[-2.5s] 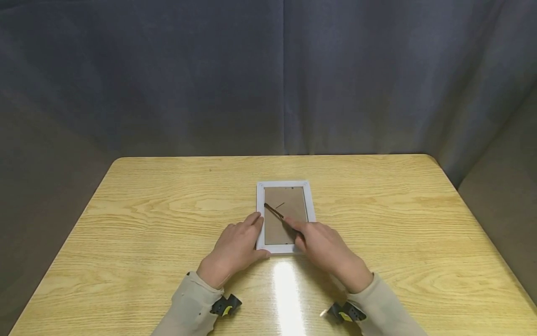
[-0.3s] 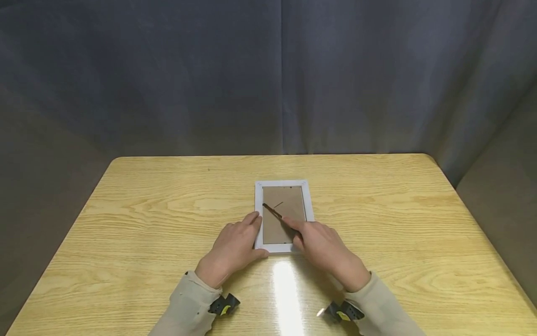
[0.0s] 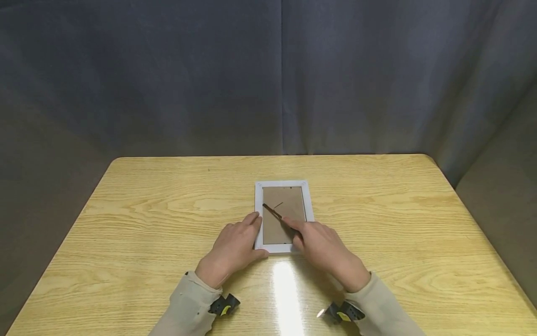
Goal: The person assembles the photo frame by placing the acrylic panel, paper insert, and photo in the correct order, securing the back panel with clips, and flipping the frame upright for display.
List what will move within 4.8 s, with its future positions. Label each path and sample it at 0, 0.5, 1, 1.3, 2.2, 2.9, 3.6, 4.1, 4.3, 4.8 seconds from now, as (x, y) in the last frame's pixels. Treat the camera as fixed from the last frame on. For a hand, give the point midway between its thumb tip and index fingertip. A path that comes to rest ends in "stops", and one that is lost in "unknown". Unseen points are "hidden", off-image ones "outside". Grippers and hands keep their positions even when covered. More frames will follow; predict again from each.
black and yellow screwdriver: (291, 227) (296, 224) (308, 220) (320, 218) (344, 228) (341, 231) (337, 233) (336, 235) (337, 233) (340, 233)
right hand: (290, 224) (291, 219) (302, 213) (312, 212) (334, 224) (330, 226) stops

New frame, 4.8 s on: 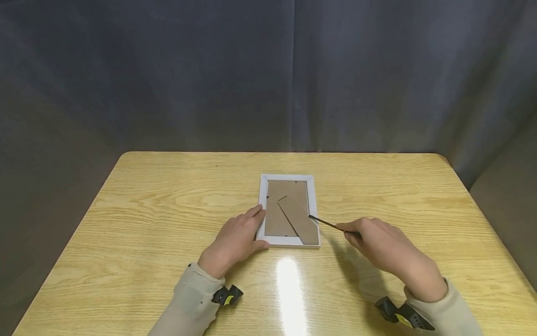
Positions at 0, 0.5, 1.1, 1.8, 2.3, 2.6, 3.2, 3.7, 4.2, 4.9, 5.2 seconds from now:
black and yellow screwdriver: (349, 232) (350, 231) (338, 225) (335, 240) (336, 244) (337, 245) (336, 249) stops
right hand: (336, 227) (336, 225) (327, 219) (322, 234) (323, 238) (324, 238) (324, 242) stops

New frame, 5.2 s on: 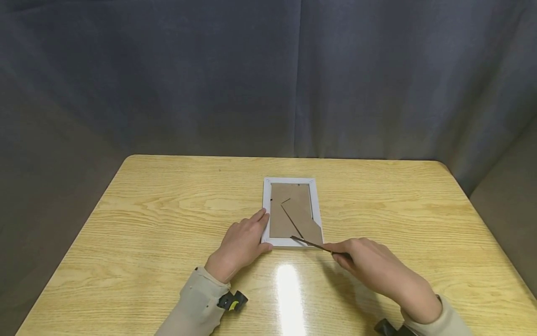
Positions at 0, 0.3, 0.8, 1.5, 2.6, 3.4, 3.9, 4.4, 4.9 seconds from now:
black and yellow screwdriver: (337, 253) (339, 252) (337, 252) (335, 252) (335, 252) (335, 251) (336, 250) (336, 243) (334, 231)
right hand: (325, 246) (326, 245) (324, 245) (323, 246) (324, 246) (324, 246) (324, 245) (323, 235) (325, 226)

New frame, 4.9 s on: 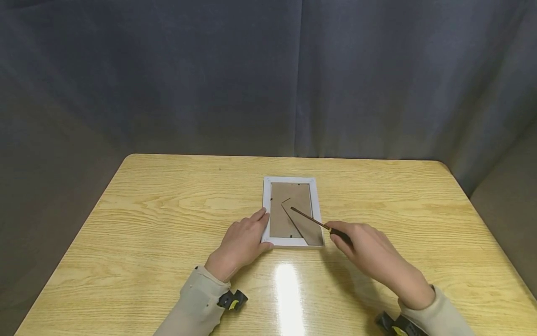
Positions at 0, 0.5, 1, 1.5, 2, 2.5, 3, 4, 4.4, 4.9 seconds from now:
black and yellow screwdriver: (334, 231) (337, 224) (345, 215) (354, 206) (362, 205) (369, 204) (376, 207) (380, 215) stops
right hand: (325, 226) (331, 222) (338, 214) (346, 206) (354, 204) (362, 203) (367, 203) (372, 211) stops

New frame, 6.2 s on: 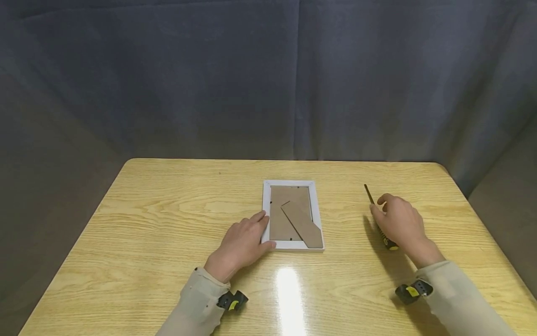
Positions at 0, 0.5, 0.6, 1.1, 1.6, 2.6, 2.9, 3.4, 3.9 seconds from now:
white photo frame with brown backing: (291, 213) (291, 213) (291, 213) (291, 213) (291, 213) (291, 214) (291, 212) (292, 204) (293, 199)
left hand: (273, 226) (273, 220) (273, 218) (271, 209) (268, 210) (271, 216) (271, 210) (270, 199) (271, 188)
right hand: (370, 203) (350, 203) (347, 204) (331, 208) (319, 211) (314, 219) (314, 220) (315, 214) (314, 210)

